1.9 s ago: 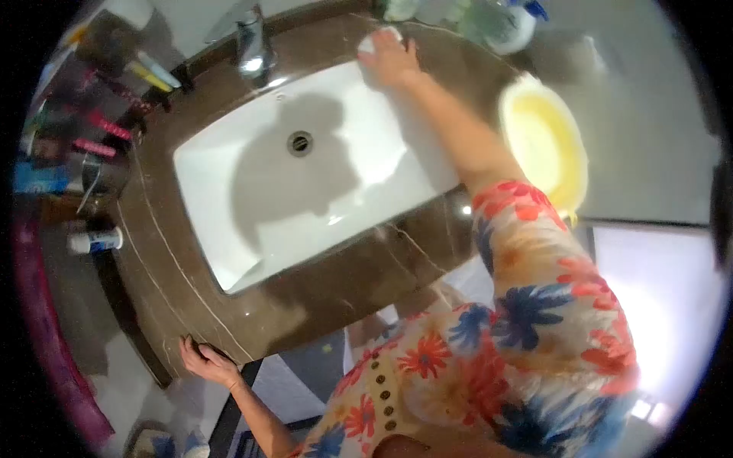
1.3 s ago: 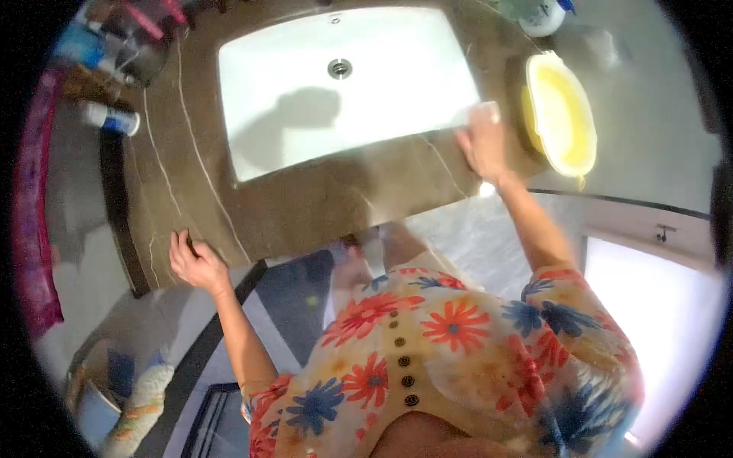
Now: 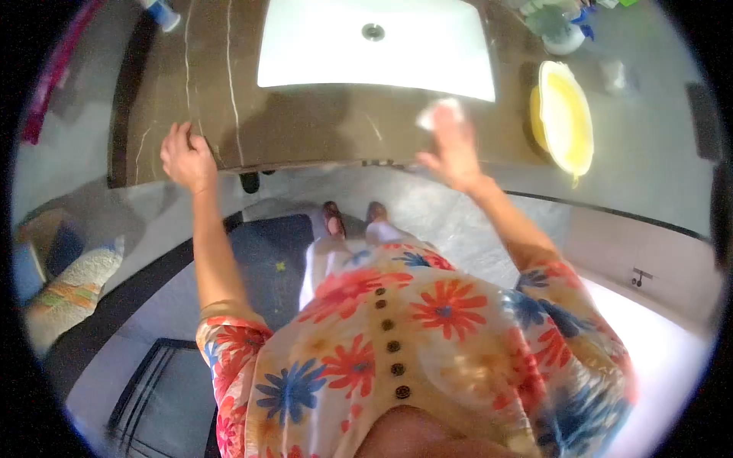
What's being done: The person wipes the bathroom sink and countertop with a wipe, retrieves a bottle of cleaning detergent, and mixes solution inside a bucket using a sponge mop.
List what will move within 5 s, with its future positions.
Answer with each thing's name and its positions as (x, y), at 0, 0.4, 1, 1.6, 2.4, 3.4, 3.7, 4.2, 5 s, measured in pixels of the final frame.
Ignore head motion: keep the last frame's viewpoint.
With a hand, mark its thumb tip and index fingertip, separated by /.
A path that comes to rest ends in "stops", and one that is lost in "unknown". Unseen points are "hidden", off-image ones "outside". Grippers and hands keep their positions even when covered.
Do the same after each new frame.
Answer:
white wipe: (439, 113) (416, 125) (402, 120) (433, 111) (265, 105) (240, 39) (257, 35) outside (350, 120)
yellow and white plastic basin: (564, 119) (564, 119) (564, 119) (564, 119) (564, 119) (564, 119) (564, 119) (566, 112) (561, 135)
left hand: (192, 138)/(187, 124) (224, 125)/(219, 109) (379, 131)/(369, 114) (436, 105)/(427, 96) (322, 120)/(277, 98) (288, 42)/(257, 29) (298, 52)/(272, 27) (281, 10)/outside (380, 144)/(357, 122)
right hand: (421, 155)/(440, 111) (411, 167)/(418, 132) (423, 109)/(420, 110) (464, 90)/(452, 92) (504, 129)/(500, 124) (527, 154)/(523, 152) (531, 158)/(527, 154) (569, 143)/(554, 139) (571, 180)/(567, 174)

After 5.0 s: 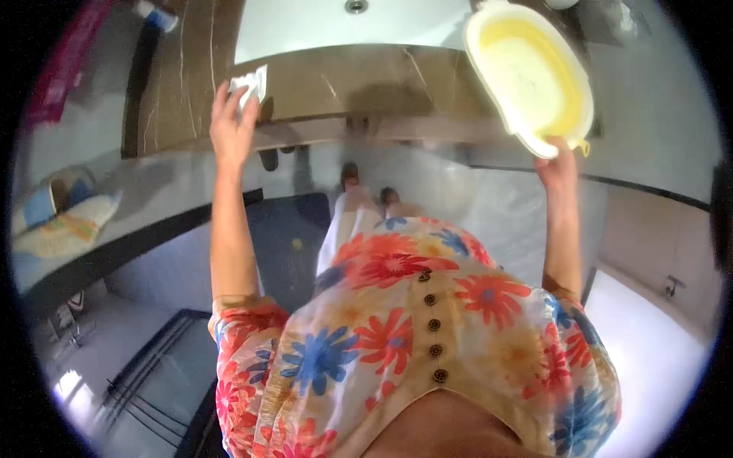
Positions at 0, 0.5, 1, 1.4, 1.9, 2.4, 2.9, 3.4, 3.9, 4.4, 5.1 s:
white wipe: (250, 86) (234, 106) (234, 106) (234, 106) (234, 106) (234, 106) (234, 106) (234, 106) (234, 106) (234, 106) (188, 91)
yellow and white plastic basin: (529, 78) (385, 92) (233, 248) (208, 298) (226, 331) (222, 314) (176, 323) (139, 307) (185, 282) (189, 213) (409, 53)
left hand: (255, 99)/(244, 86) (304, 212)/(299, 182) (241, 294)/(241, 273) (238, 334)/(234, 317) (258, 348)/(257, 343) (236, 328)/(239, 326) (181, 326)/(184, 329) (152, 317)/(157, 319) (183, 303)/(186, 296) (166, 225)/(176, 214) (186, 98)/(183, 90)
right hand: (550, 134)/(547, 129) (460, 140)/(452, 129) (305, 251)/(302, 234) (242, 289)/(245, 278) (194, 244)/(198, 237) (198, 197)/(202, 194) (216, 206)/(225, 203) (184, 216)/(193, 205) (225, 302)/(230, 290) (212, 232)/(233, 223) (418, 49)/(425, 52)

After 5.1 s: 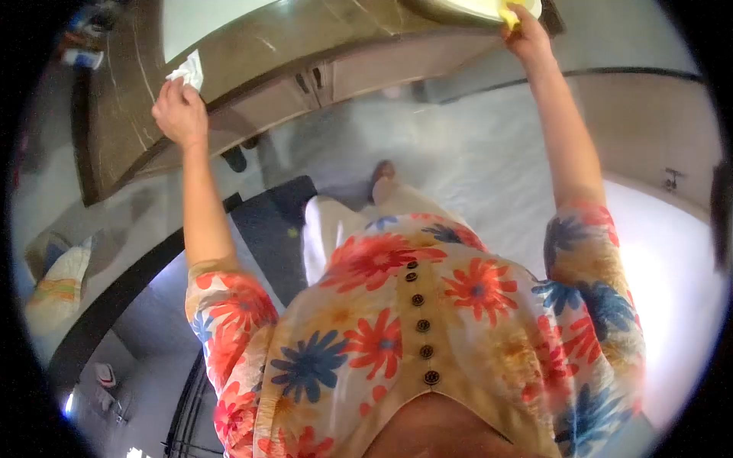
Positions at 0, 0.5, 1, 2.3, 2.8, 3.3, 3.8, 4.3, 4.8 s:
white wipe: (188, 73) (172, 69) (176, 70) (139, 128) (128, 118) (104, 111) (165, 17) outside outside
yellow and white plastic basin: (487, 6) outside stops
left hand: (187, 84)/(179, 76) (171, 91)/(166, 80) (177, 91)/(173, 79) (130, 140)/(128, 134) (120, 129)/(119, 125) (106, 118)/(99, 115) (219, 4)/outside outside outside
right hand: (510, 5)/(512, 7) (456, 13)/(458, 9) (463, 13)/(464, 11) outside outside outside outside outside outside

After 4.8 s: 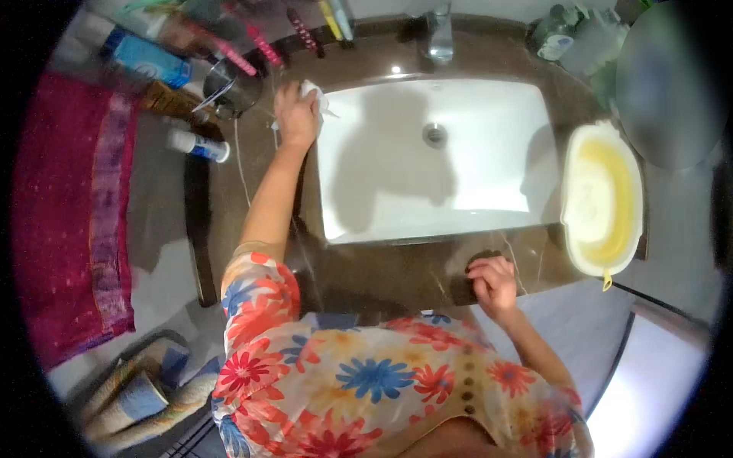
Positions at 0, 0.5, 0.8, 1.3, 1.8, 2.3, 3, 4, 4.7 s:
white wipe: (310, 101) (407, 68) (494, 63) (531, 71) (598, 116) (610, 226) (590, 281) (426, 243) (414, 261)
yellow and white plastic basin: (602, 199) (602, 199) (602, 199) (602, 199) (655, 215) (651, 249) (649, 231) (651, 214) (660, 211)
left hand: (314, 100)/(315, 93) (397, 72)/(401, 65) (486, 73)/(488, 72) (515, 76)/(516, 74) (586, 117)/(585, 114) (592, 222)/(596, 221) (582, 293)/(579, 292) (412, 231)/(408, 225) (398, 239)/(395, 234)
right hand: (480, 277)/(474, 275) (499, 279)/(495, 277) (505, 279)/(503, 274) (593, 273)/(577, 265) (632, 271)/(628, 268) (640, 285)/(638, 284) (644, 253)/(642, 251) (645, 243)/(642, 242) (651, 234)/(647, 233)

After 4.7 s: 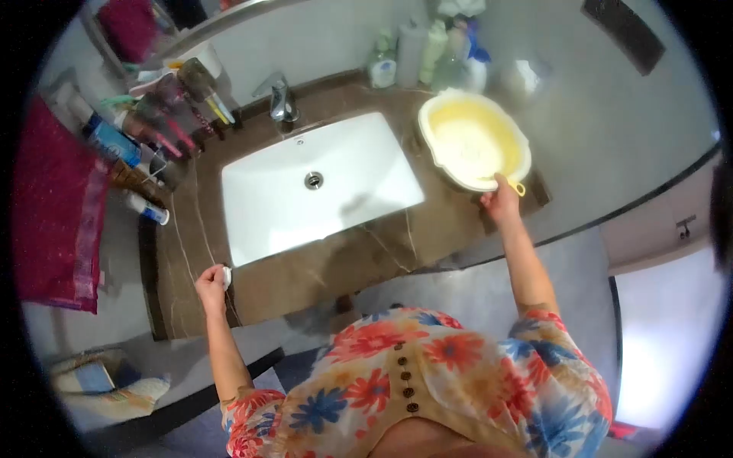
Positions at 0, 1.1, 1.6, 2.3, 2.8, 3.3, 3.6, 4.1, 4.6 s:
white wipe: (225, 277) (233, 334) (165, 386) (141, 362) hidden hidden hidden hidden hidden
yellow and white plastic basin: (474, 141) (486, 169) stops
left hand: (221, 268)/(222, 266) (249, 301)/(253, 294) (207, 406)/(204, 394) (202, 453)/(204, 449) (152, 434)/(152, 428) (73, 386)/(64, 373) unknown
right hand: (500, 173)/(495, 176) (346, 295)/(344, 283) (183, 352)/(181, 336) (178, 421)/(169, 412) (163, 426)/(151, 405) (143, 436)/(145, 420) (138, 433)/(143, 425) (141, 429)/(151, 426) (165, 449)/(165, 438)

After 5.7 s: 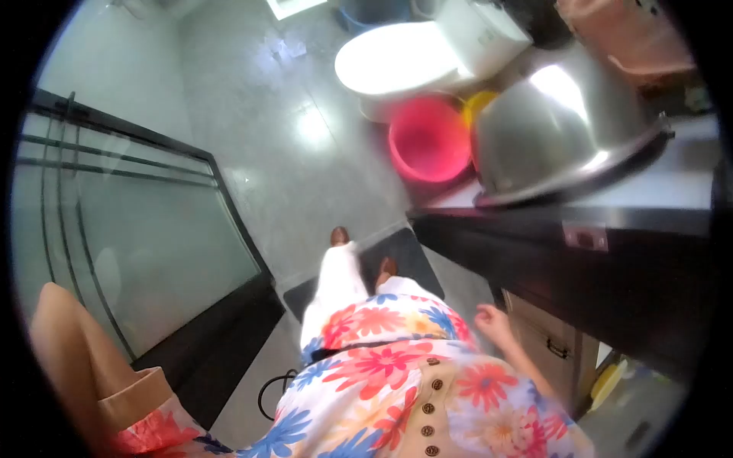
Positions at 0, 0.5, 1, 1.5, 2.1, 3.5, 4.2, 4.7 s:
right hand: (477, 320)/(479, 308) (407, 196)/(409, 191) (379, 91)/(384, 92) outside outside outside outside outside

